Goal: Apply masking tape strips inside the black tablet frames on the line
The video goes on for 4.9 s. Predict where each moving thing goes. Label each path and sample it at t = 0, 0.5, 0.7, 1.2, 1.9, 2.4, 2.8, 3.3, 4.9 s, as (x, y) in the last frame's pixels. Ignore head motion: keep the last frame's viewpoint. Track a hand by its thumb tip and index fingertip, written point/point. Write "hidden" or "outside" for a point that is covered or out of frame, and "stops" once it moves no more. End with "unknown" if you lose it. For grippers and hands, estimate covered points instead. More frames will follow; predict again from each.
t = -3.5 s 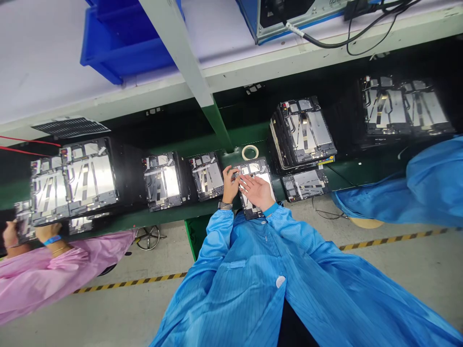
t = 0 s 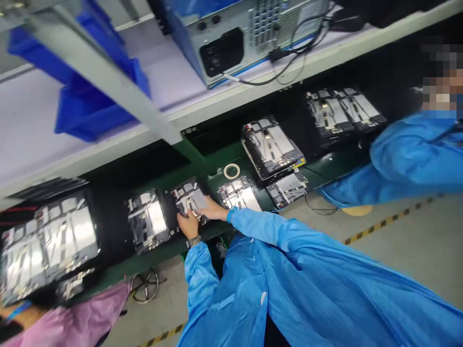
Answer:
grey electric tape dispenser: hidden (298, 153) (292, 149) (290, 148) (292, 145) (293, 145) (294, 142) (294, 145) (332, 201)
black tablet frame with silver interior: (287, 189) (287, 189) (287, 189) (287, 189) (293, 186) (302, 196) (277, 207) (201, 198) (213, 185)
left hand: (191, 209)/(182, 210) (241, 173)/(246, 174) (247, 172)/(255, 173) (260, 182)/(268, 182) (286, 198)/(281, 202) (293, 212)/(288, 211) (250, 228)/(248, 225) (219, 186)/(220, 188) unknown
right hand: (194, 215)/(192, 202) (301, 168)/(309, 158) (290, 168)/(297, 146) (288, 166)/(296, 143) (286, 165)/(296, 141) (286, 164)/(296, 141) (286, 163)/(296, 142) (287, 167)/(297, 144) (344, 221)/(345, 194)

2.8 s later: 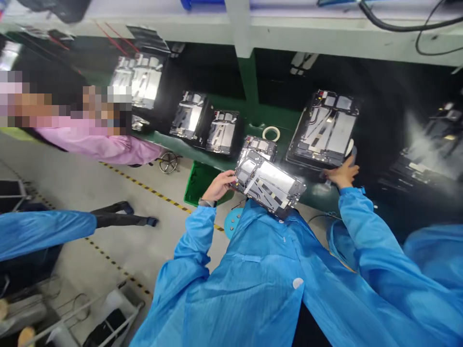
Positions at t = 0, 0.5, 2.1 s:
grey electric tape dispenser: (350, 154) (346, 157) (321, 228)
black tablet frame with silver interior: (268, 184) (223, 128) (238, 125)
left hand: (236, 178)/(236, 175) (243, 131)/(243, 134) unknown
right hand: (319, 166)/(353, 157) (317, 170)/(351, 159) (312, 249)/(340, 236)

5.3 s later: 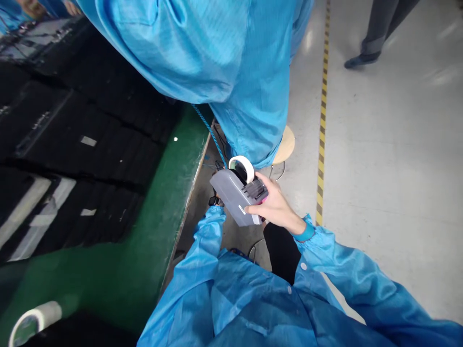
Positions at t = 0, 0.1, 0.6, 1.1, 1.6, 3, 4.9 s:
grey electric tape dispenser: (239, 193) (238, 191) (232, 177) (226, 165) (222, 159) hidden hidden

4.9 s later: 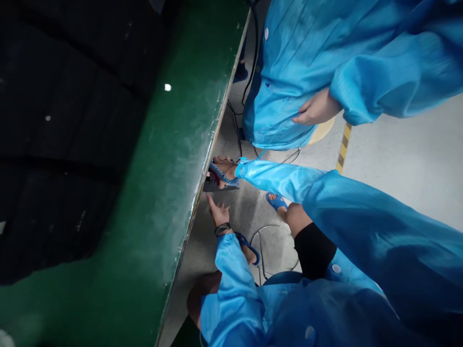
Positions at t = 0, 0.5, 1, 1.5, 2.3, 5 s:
grey electric tape dispenser: hidden (216, 183) (219, 198) (230, 261) (243, 278) hidden
left hand: (205, 196)/(208, 194) (210, 185)/(216, 178) (209, 206)/(214, 199) (220, 275)/(224, 258) (235, 292)/(238, 274) unknown

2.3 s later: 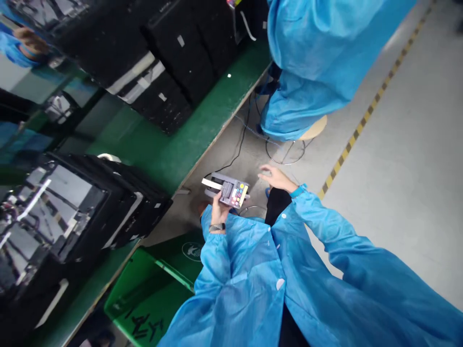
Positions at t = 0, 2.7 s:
right hand: (260, 175)/(259, 166) (143, 116)/(149, 121)

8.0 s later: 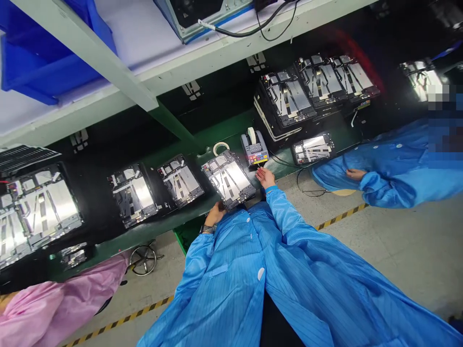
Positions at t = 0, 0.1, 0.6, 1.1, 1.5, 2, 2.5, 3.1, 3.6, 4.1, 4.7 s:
masking tape strip: hidden hidden (258, 167) (258, 160) (228, 131) (214, 134) (214, 139) (214, 146) (214, 146) (217, 133) (213, 153)
right hand: (260, 167)/(264, 168) (260, 167)/(263, 168) (257, 166)/(263, 168) (256, 167)/(261, 158) (232, 152)/(229, 133) (229, 157)/(215, 135) (229, 151)/(215, 141) (228, 159)/(217, 148) (228, 160)/(217, 146) (229, 157)/(218, 135) (222, 164)/(213, 150)

